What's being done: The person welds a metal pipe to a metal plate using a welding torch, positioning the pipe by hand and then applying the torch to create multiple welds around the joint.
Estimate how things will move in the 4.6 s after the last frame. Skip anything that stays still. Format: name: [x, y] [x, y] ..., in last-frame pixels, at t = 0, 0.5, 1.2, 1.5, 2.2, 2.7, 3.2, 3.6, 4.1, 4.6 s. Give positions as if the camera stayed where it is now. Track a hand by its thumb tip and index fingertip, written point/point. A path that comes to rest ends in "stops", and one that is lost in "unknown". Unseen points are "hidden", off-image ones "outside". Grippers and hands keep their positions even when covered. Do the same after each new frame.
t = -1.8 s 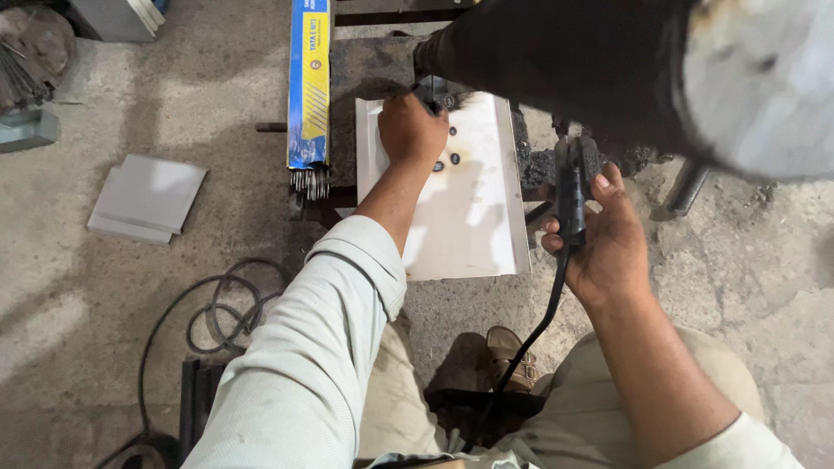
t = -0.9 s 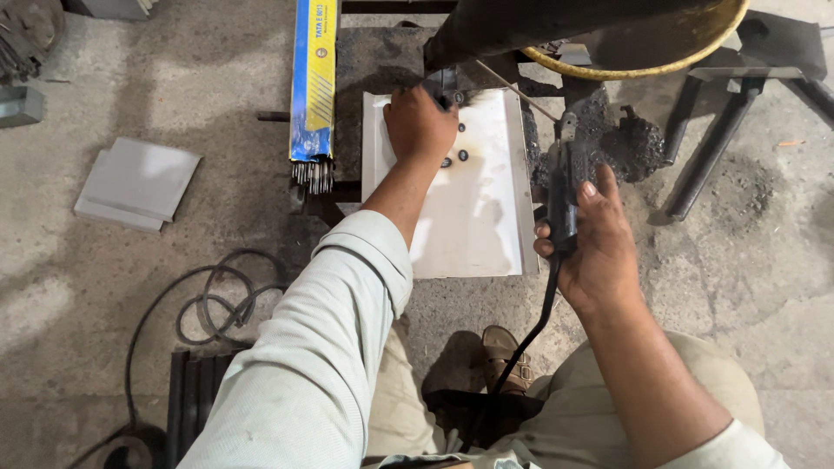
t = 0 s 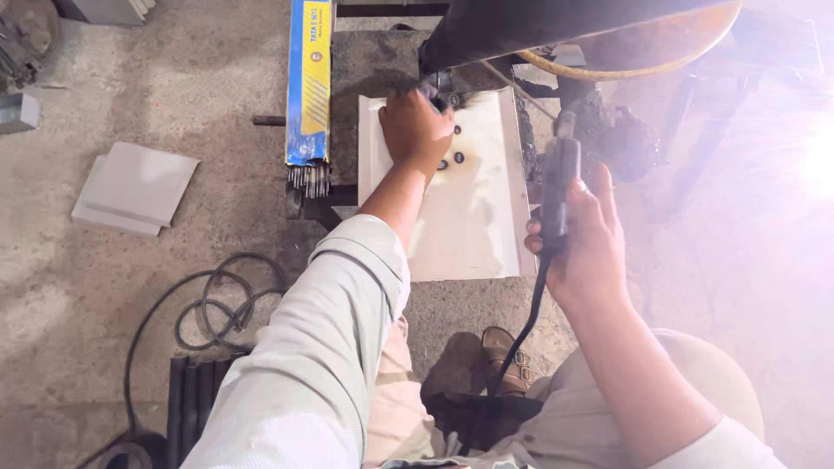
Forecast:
black welding electrode holder with cable: [558, 189] [553, 186] [554, 190] [553, 191] [552, 192] [545, 202] [546, 199] [547, 198] [553, 193] [607, 175]
left hand: [449, 105]/[435, 102] [448, 108]/[429, 105] [447, 107]/[422, 103] [446, 102]/[420, 92] [439, 103]/[430, 98] [446, 101]/[419, 89] [442, 99]/[436, 94] [444, 107]/[435, 93] [442, 98]/[433, 95] [444, 102]/[428, 100]
right hand: [579, 182]/[590, 153] [562, 193]/[598, 160] [576, 194]/[595, 160] [567, 191]/[592, 162] [570, 196]/[590, 166] [576, 195]/[579, 173] [575, 195]/[575, 173] [585, 183]/[561, 169] [583, 188]/[576, 167] [606, 199]/[671, 142]

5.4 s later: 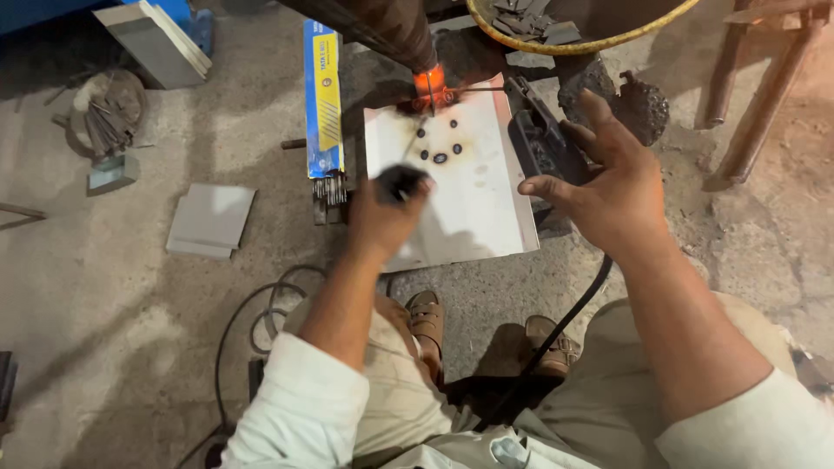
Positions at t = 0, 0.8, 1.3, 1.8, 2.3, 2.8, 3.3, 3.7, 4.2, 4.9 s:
black welding electrode holder with cable: [550, 141] [538, 138] [540, 130] [548, 122] [549, 130] [543, 133] [545, 132] [549, 133] [564, 124] [556, 136]
small dark metal piece: [400, 182] [458, 287] [451, 292] [443, 290] stops
left hand: [428, 187]/[424, 187] [483, 312]/[473, 288] [464, 323]/[463, 294] [457, 319]/[457, 291] [459, 319]/[457, 292] [457, 320]/[456, 294] [458, 317]/[456, 279] [455, 318]/[452, 292] stops
right hand: [518, 190]/[589, 90] [511, 195]/[573, 88] [519, 191]/[575, 85] [532, 185]/[552, 102] [531, 187]/[551, 117] [518, 195]/[566, 92] [520, 189]/[555, 109] [526, 189]/[570, 93] [533, 173]/[587, 76] [530, 183]/[569, 103]

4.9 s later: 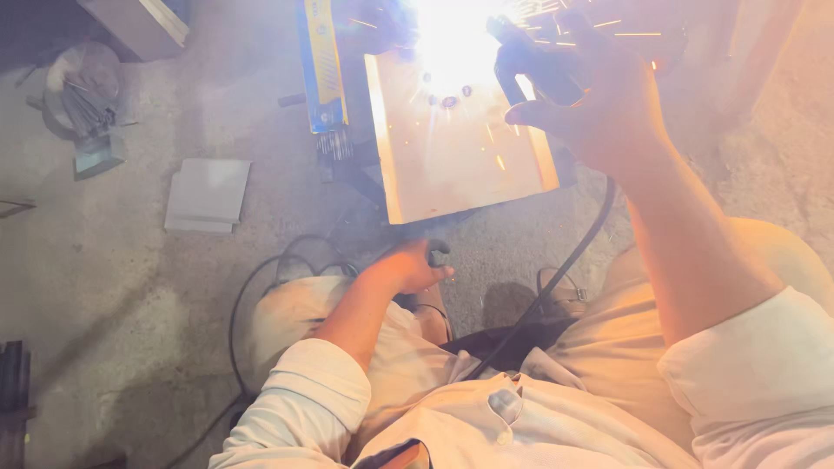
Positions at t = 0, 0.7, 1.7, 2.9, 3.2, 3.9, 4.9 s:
black welding electrode holder with cable: [532, 63] [534, 61] [527, 63] [523, 66] [527, 60] [520, 70] [566, 24]
small dark metal piece: [437, 250] [434, 249] [433, 247] [433, 247] [430, 247] [434, 248] [461, 254]
left hand: [451, 274]/[443, 249] [449, 270]/[434, 242] [449, 272]/[443, 246] [448, 271]/[440, 246] [446, 271]/[441, 248] [449, 271]/[442, 247] [484, 283]/[478, 252]
right hand: [509, 115]/[542, 27] [523, 110]/[564, 24] [506, 121]/[527, 46] [503, 124]/[523, 47] [495, 115]/[529, 20] [502, 122]/[535, 69] [599, 35]/outside

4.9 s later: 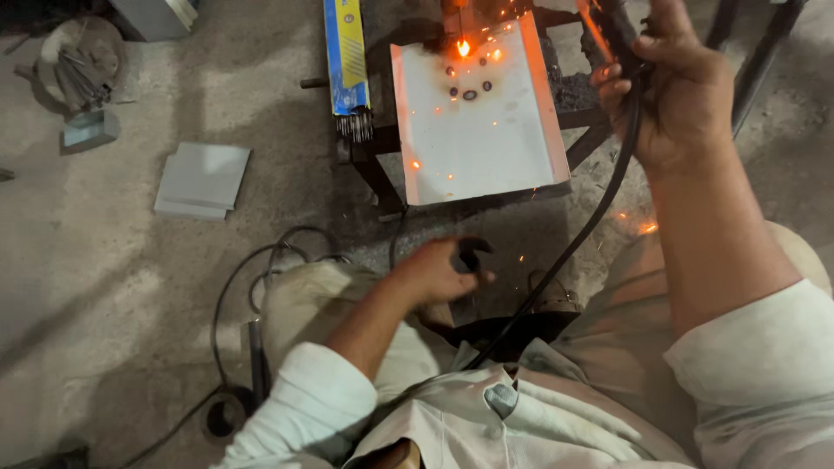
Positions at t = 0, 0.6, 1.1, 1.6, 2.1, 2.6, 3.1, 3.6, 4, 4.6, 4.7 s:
black welding electrode holder with cable: [616, 36] [488, 83] [414, 104] [421, 99] [412, 98] [416, 97] [422, 95] [431, 101] [423, 100] [408, 91] [409, 85]
left hand: [493, 284]/[487, 253] [485, 278]/[481, 260] [486, 274]/[484, 256] [479, 275]/[478, 256] stops
right hand: [649, 51]/outside [511, 136]/[503, 48] [441, 162]/[401, 145] [437, 143]/[409, 135] [438, 145]/[405, 138] [441, 132]/[407, 136] [449, 139]/[413, 134] [459, 141]/[421, 111] [447, 143]/[410, 131] [437, 142]/[406, 134] [441, 147]/[414, 136]

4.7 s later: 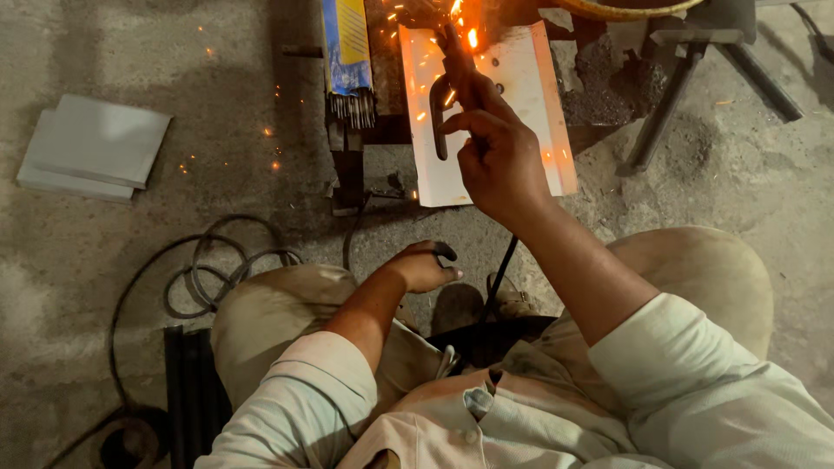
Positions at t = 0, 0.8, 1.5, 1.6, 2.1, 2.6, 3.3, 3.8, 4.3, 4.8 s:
black welding electrode holder with cable: [459, 78] [468, 102] [466, 106] [467, 106] [468, 83] [479, 84] [486, 78] [485, 76] [482, 111] [731, 186]
small dark metal piece: [443, 251] [439, 253] [439, 255] [439, 255] [437, 251] [432, 253] [433, 255] [432, 255] [427, 250] [422, 253]
left hand: [459, 276]/[451, 257] [456, 276]/[448, 260] [455, 278]/[449, 260] [456, 277]/[449, 259] [450, 272]/[443, 254] [447, 276]/[438, 259] [448, 277]/[433, 253] [447, 277]/[438, 261] [443, 273]/[434, 256] [437, 274]/[426, 260]
right hand: [478, 149]/[453, 132] [479, 149]/[453, 143] [486, 153]/[460, 149] [485, 150]/[458, 147] [480, 150]/[466, 131] [502, 139]/[484, 132] [501, 140]/[487, 134] [499, 135]/[488, 134] [496, 153]/[503, 121] [741, 227]/[776, 170]

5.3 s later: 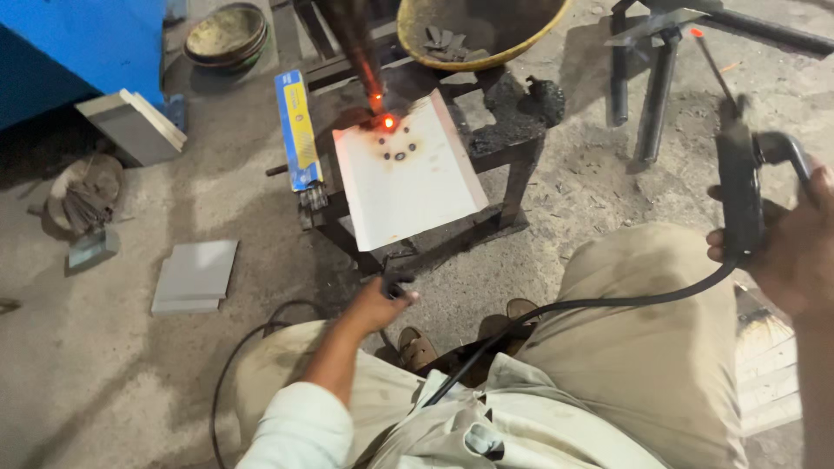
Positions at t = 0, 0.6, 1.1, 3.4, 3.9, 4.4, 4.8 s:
black welding electrode holder with cable: [740, 189] [722, 325] [672, 272] stops
white metal plate with scorched welded bracket: [766, 365] [766, 365] [766, 365] [714, 306] [722, 301] [711, 311] [718, 299]
left hand: [419, 300]/[412, 284] [377, 70]/[346, 49] [610, 18]/outside unknown
right hand: [824, 184]/[767, 170] [750, 318]/[717, 320] [751, 354]/[731, 361] [721, 348]/[752, 367] [739, 334]/[769, 326] [733, 339]/[761, 321] [734, 349]/[774, 334]

